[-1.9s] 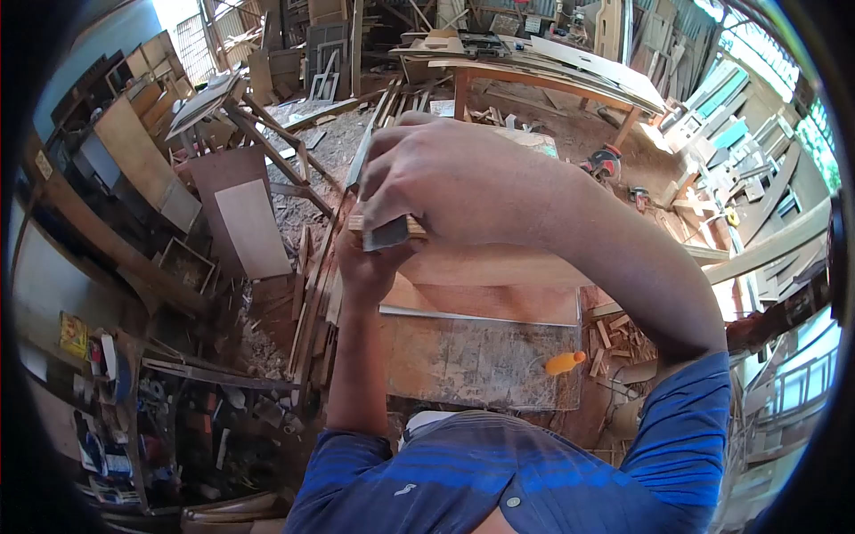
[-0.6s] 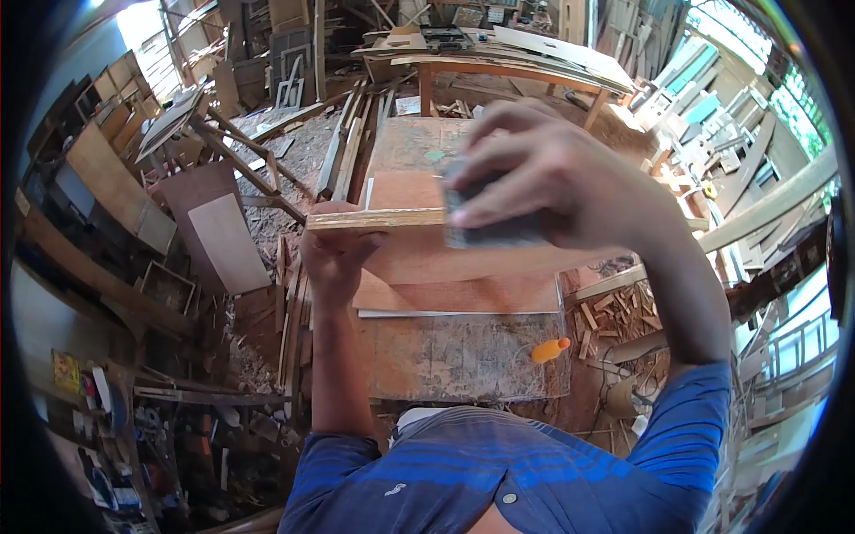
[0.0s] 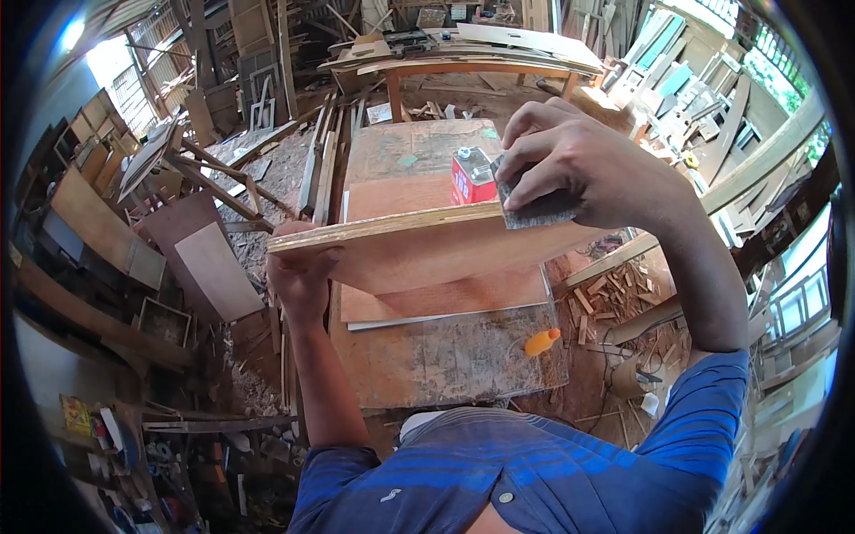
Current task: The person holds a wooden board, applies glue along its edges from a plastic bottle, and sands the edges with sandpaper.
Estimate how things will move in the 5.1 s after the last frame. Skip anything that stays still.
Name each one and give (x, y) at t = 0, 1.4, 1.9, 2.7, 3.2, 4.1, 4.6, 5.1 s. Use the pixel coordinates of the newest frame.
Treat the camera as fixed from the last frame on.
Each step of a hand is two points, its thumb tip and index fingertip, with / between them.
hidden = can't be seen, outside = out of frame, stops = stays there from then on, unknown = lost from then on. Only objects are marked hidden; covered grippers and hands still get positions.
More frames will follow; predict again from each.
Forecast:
plywood board with white face and hinges: (427, 248) (466, 246) (473, 242) (487, 240) (485, 241) (506, 231) stops
flat grey scraper card: (537, 198) (615, 200) (598, 184) (635, 193) (619, 189) (678, 173) (688, 188) (701, 188)
left hand: (340, 250)/(314, 232) (334, 251)/(309, 229) (338, 247)/(314, 229) (327, 247)/(303, 228) (332, 246)/(307, 225) (322, 246)/(293, 223) (319, 248)/(290, 224) (310, 245)/(291, 230)
right hand: (545, 200)/(524, 206) (623, 216)/(606, 196) (616, 194)/(598, 186) (650, 207)/(634, 188) (635, 198)/(623, 193) (688, 178)/(677, 169) (695, 193)/(685, 184) (707, 195)/(696, 183)

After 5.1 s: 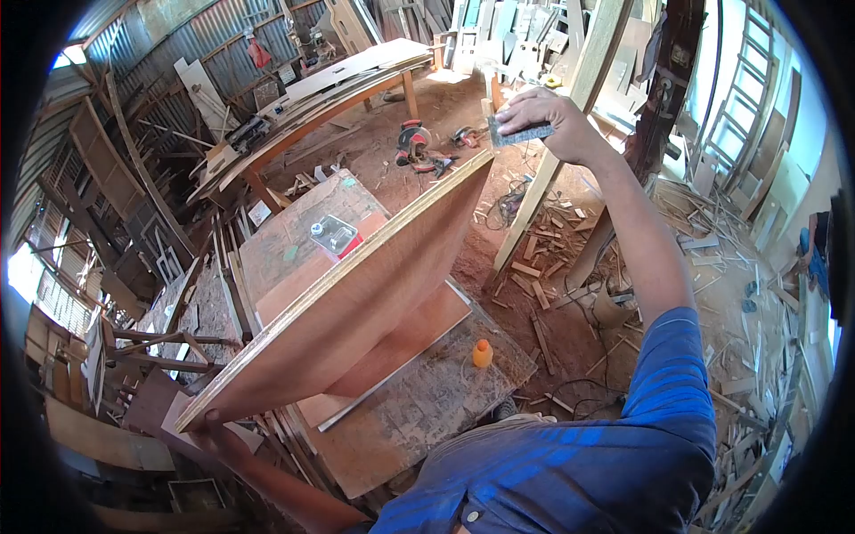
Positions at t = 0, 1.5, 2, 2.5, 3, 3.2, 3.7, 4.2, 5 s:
plywood board with white face and hinges: (358, 296) (354, 293) (362, 298) (352, 291) (348, 309) (356, 322) (375, 358) (288, 353) (226, 278)
flat grey scraper card: (521, 128) (505, 186) (504, 328) (485, 348) stops
left hand: (207, 413)/(196, 404) (204, 404)/(188, 394) (198, 403)/(179, 392) (197, 394)/(184, 387) (205, 415)/(187, 404) (209, 455)/(212, 406) (255, 468)/(265, 460) (186, 467)/(179, 422) (110, 390)/(113, 374)
right hand: (531, 132)/(505, 131) (514, 198)/(497, 175) (517, 340)/(503, 323) (500, 367)/(478, 343) (492, 230)/(485, 245) (469, 217)/(450, 245) (462, 230)/(446, 229) (386, 162)/(352, 122) (376, 275)/(384, 247)

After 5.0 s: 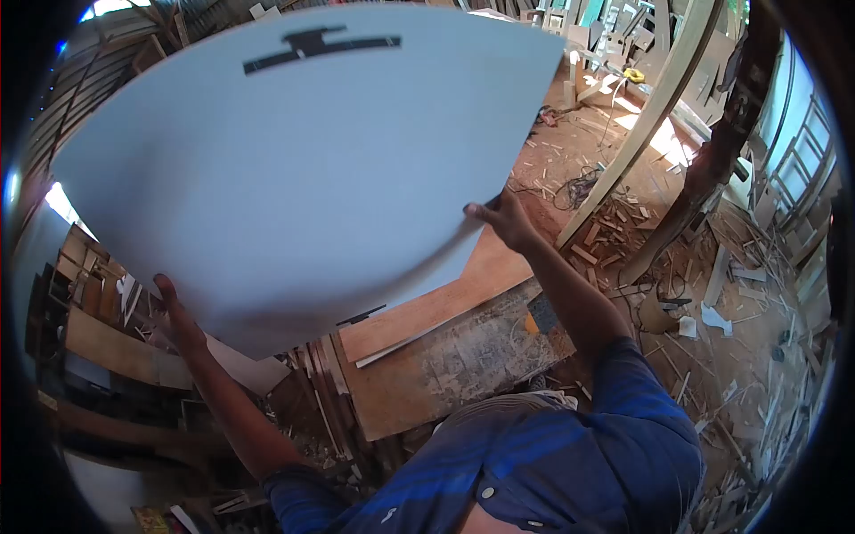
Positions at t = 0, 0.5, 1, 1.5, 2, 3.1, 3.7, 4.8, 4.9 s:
plywood board with white face and hinges: (321, 180) (336, 217) (350, 217) (357, 189) (379, 175) (402, 185) (392, 196) (372, 228) (371, 230)
left hand: (158, 278)/(164, 267) (169, 255)/(173, 255) (195, 234)/(196, 235) (216, 206)/(211, 205) (254, 180)/(240, 173) (236, 185)/(218, 177) (210, 208)/(186, 200) (190, 243)/(178, 240) (186, 245)/(175, 245)
right hand: (466, 207)/(475, 186) (462, 257)/(466, 247) (466, 261)/(467, 254) (521, 145)/(523, 135) (457, 86)/(463, 81) (587, 183)/(580, 157) (591, 189)/(584, 159) (572, 303)/(572, 312) (565, 306)/(567, 312)

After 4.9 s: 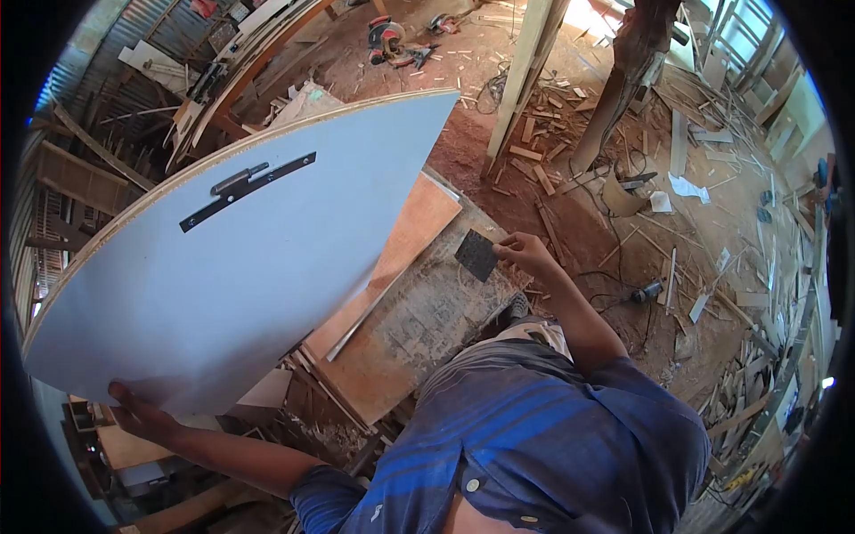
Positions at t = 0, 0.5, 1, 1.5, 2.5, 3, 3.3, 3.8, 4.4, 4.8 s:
plywood board with white face and hinges: (247, 260) (251, 268) (252, 281) (234, 265) (242, 288) (249, 281) (246, 281) (248, 274) (242, 276) (238, 277)
flat grey scraper card: (477, 255) (462, 228) (440, 205) (446, 211) stops
orange plastic glue bottle: (475, 262) (475, 262) (475, 262) (478, 260) (544, 85) (552, 95) (553, 100) (541, 93) (505, 75) (461, 55)
left hand: (110, 388)/(111, 378) (116, 397)/(116, 383) (121, 410)/(126, 402) (111, 385)/(116, 376) (122, 395)/(118, 375) (123, 384)/(119, 368) (119, 391)/(116, 367) (119, 383)/(116, 363) (117, 377)/(111, 360) (114, 372)/(107, 355)
right hand: (497, 247)/(502, 249) (484, 215)/(484, 218) (451, 198)/(451, 199) (481, 275)/(473, 244) (583, 87)/(551, 56) (596, 95)/(557, 69) (596, 93)/(559, 70) (588, 80)/(545, 61) (548, 46)/(497, 33) (494, 24)/(439, 9)

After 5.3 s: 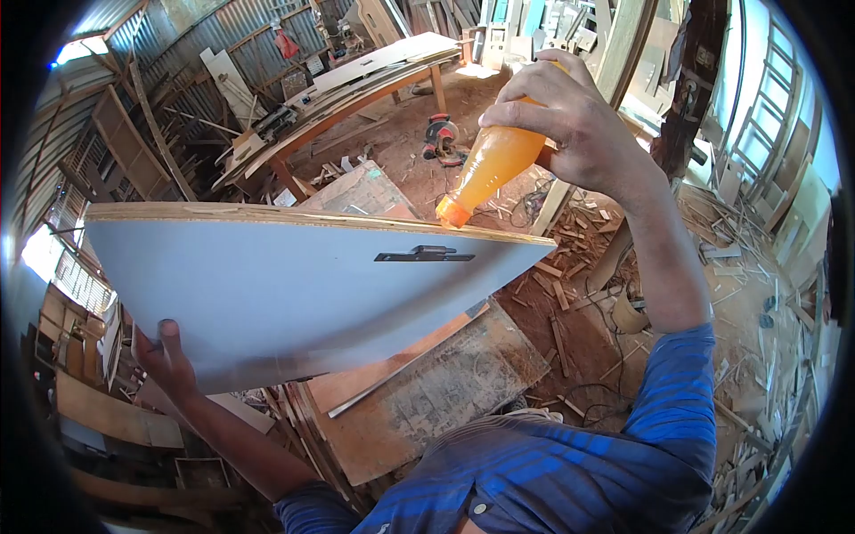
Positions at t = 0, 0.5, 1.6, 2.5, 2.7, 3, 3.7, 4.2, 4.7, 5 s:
plywood board with white face and hinges: (307, 296) (308, 294) (282, 288) (291, 268) (299, 271) (303, 301) (306, 311) (338, 371) (321, 330) (317, 333)
flat grey scraper card: (477, 308) (477, 308) (477, 308) (477, 308) (477, 308) (477, 308) (477, 308) (472, 292) (565, 269) (611, 297)
orange plastic glue bottle: (497, 158) (448, 139) (288, 87) (137, 40) (492, 92) (543, 276) (495, 351) stops
left hand: (161, 317)/(149, 300) (170, 320)/(161, 302) (180, 309)/(170, 294) (188, 284)/(174, 280) (158, 298)/(150, 295) (130, 336)/(136, 326) (99, 334)/(107, 334) (99, 399)/(108, 368) (103, 385)/(111, 360) (110, 358)/(124, 353)
right hand: (520, 140)/(491, 121) (472, 127)/(439, 96) (342, 49)/(261, 16) (164, 50)/outside (480, 46)/(492, 10) (521, 286)/(539, 270) (506, 341)/(505, 328) (478, 299)/(486, 290) (574, 277)/(580, 257) (617, 316)/(617, 301)

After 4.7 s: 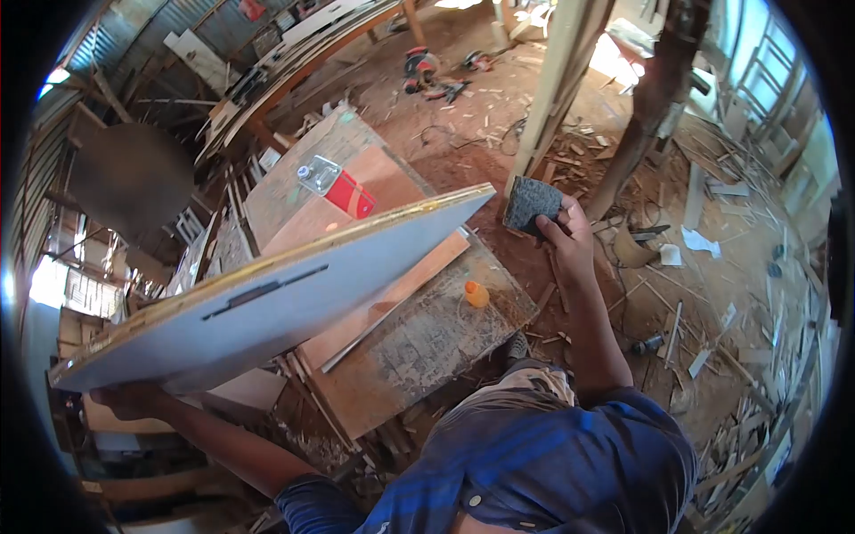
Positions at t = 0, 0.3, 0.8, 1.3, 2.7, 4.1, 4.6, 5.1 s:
plywood board with white face and hinges: (274, 296) (262, 304) (226, 360) (203, 403) (232, 442) (236, 440) (252, 431) (257, 408)
flat grey scraper card: (532, 207) (570, 259) (275, 452) (198, 481) (71, 389) (101, 406) (190, 415) (217, 384)
left hand: (93, 395)/(100, 369) (94, 369)/(108, 359) (110, 406)/(123, 396) (119, 443)/(135, 422) (145, 485)/(149, 441) (144, 485)/(145, 432) (145, 489)/(147, 437) (139, 475)/(143, 428)
right hand: (541, 217)/(549, 191) (577, 278)/(579, 257) (354, 451)/(267, 489) (270, 497)/(173, 521) (69, 416)/(56, 371) (97, 435)/(86, 385) (200, 441)/(160, 402) (242, 422)/(192, 376)

